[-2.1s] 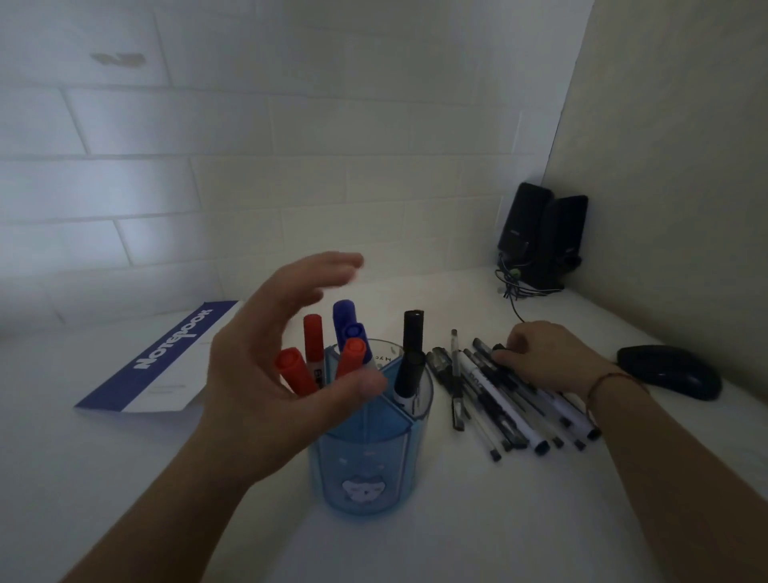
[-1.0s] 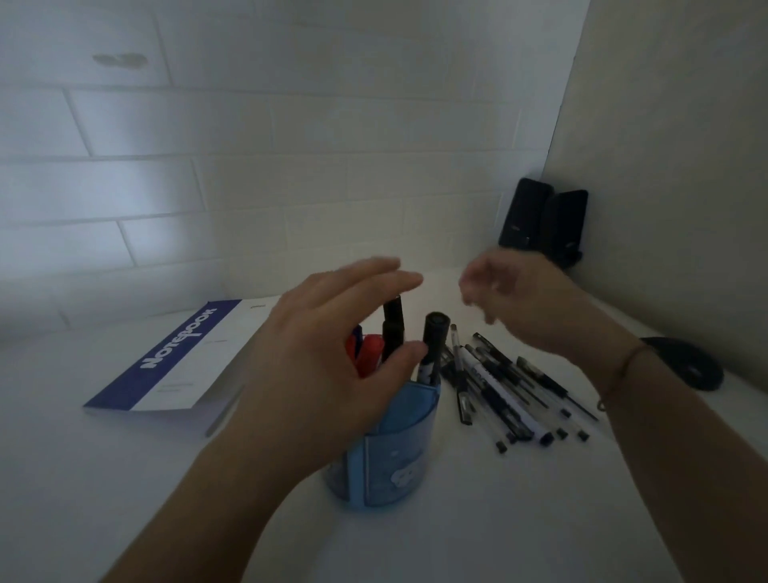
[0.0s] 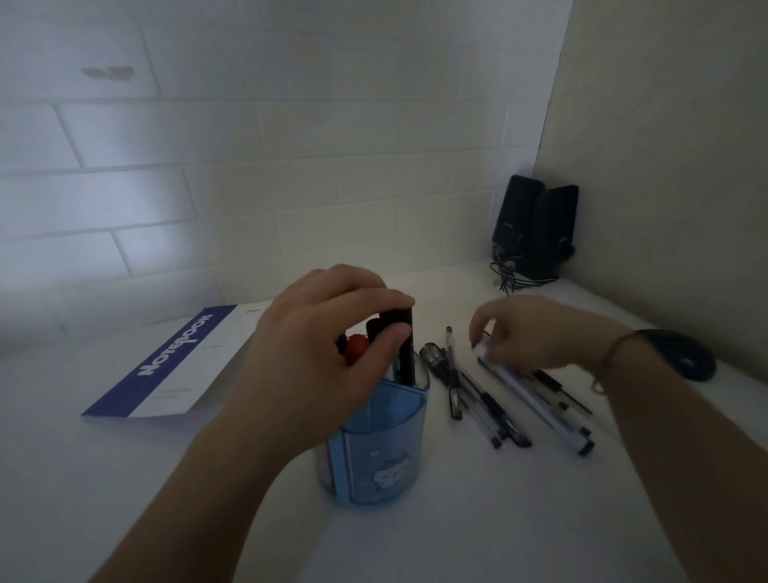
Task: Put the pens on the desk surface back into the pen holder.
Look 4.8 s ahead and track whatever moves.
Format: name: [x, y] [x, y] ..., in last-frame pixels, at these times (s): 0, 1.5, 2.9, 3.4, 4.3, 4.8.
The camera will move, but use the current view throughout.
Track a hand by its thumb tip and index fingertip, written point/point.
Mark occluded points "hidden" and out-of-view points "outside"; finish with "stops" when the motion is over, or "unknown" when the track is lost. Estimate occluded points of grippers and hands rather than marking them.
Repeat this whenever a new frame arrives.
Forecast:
blue pen holder: [372, 439] [370, 439] [370, 445] [366, 451] [371, 449] [367, 454]
white marker with black end: [532, 399] [415, 353] stops
clear pen with black grip: [452, 373] [444, 310] [373, 407] stops
clear pen with black grip: [490, 404] [490, 404] [490, 414] [484, 435] [441, 343] [407, 393]
left hand: [403, 318]/[411, 296] [348, 338]/[344, 274] [364, 340]/[381, 326] [356, 338]/[374, 318] [366, 334]/[373, 317] [399, 375]/[383, 316]
right hand: [482, 352]/[479, 347] [459, 320]/[440, 303] [485, 436]/[526, 447] [499, 483]/[505, 443] [430, 320]/[449, 319] [408, 382]/[393, 337]

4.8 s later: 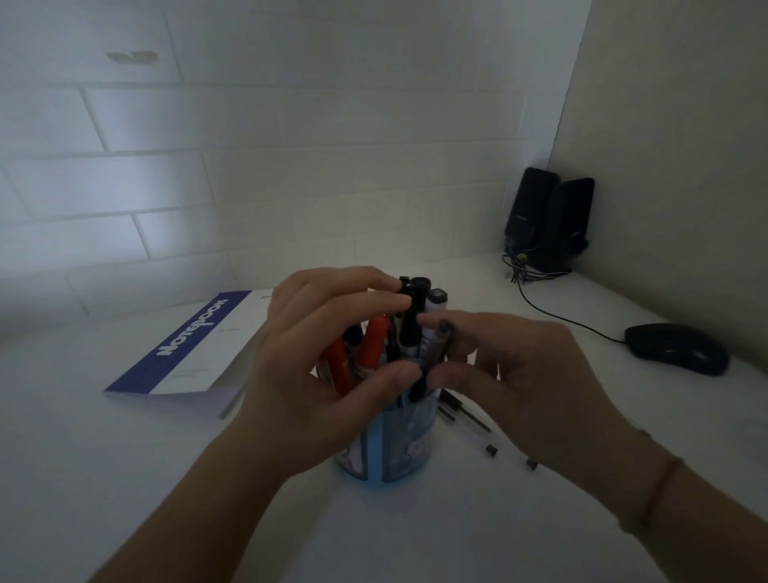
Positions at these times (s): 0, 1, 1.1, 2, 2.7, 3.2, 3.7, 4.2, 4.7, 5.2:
clear pen with black grip: [424, 373] [396, 391] [396, 391] hidden hidden hidden hidden hidden hidden hidden
pair of clear black pens: [468, 420] [458, 380] [469, 346] [387, 374] [401, 380] [401, 380] [401, 380] hidden hidden hidden
pair of clear gel pens: [524, 360] [524, 360] hidden hidden hidden [512, 357] [549, 459] [517, 409] [581, 369] [441, 285]
left hand: [418, 353]/[403, 296] [385, 324]/[390, 285] [382, 325]/[387, 286] [370, 321]/[384, 286] [394, 329]/[399, 299] [392, 328]/[402, 306] [419, 319]/[416, 295] [450, 331]/[434, 298] [401, 320]/[408, 289] [378, 308]/[395, 299]
right hand: [425, 361]/[411, 318] [484, 383]/[444, 340] [493, 358]/[458, 300] [395, 356]/[402, 322] [433, 343]/[419, 317] [489, 362]/[507, 361] [474, 378]/[465, 359] [474, 348]/[475, 330] [520, 233]/[508, 220] [451, 179]/[484, 146]

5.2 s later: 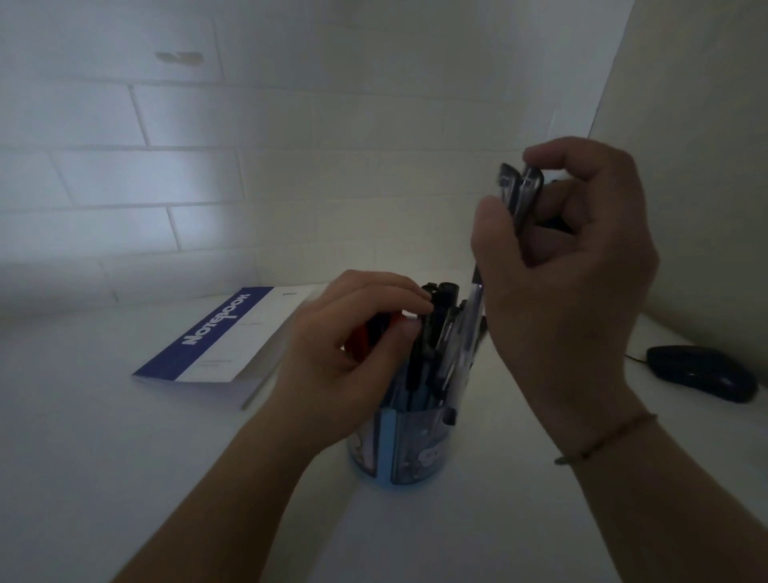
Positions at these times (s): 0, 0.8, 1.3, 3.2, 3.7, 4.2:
pair of clear gel pens: [480, 295] [453, 362] [447, 376] [447, 376] [447, 376] hidden
clear pen with black cap: [530, 348] [530, 348] [530, 348] [515, 356] [564, 253] [420, 349]
left hand: [409, 312]/[425, 305] [413, 323]/[426, 296] [439, 348]/[436, 299] [430, 334]/[440, 306] [336, 263]/[389, 284] [359, 269]/[411, 301]
right hand: [493, 191]/[528, 161] [427, 320]/[428, 305] [570, 358]/[572, 342] [501, 366]/[508, 330] [570, 231]/[594, 174] [417, 355]/[453, 257]

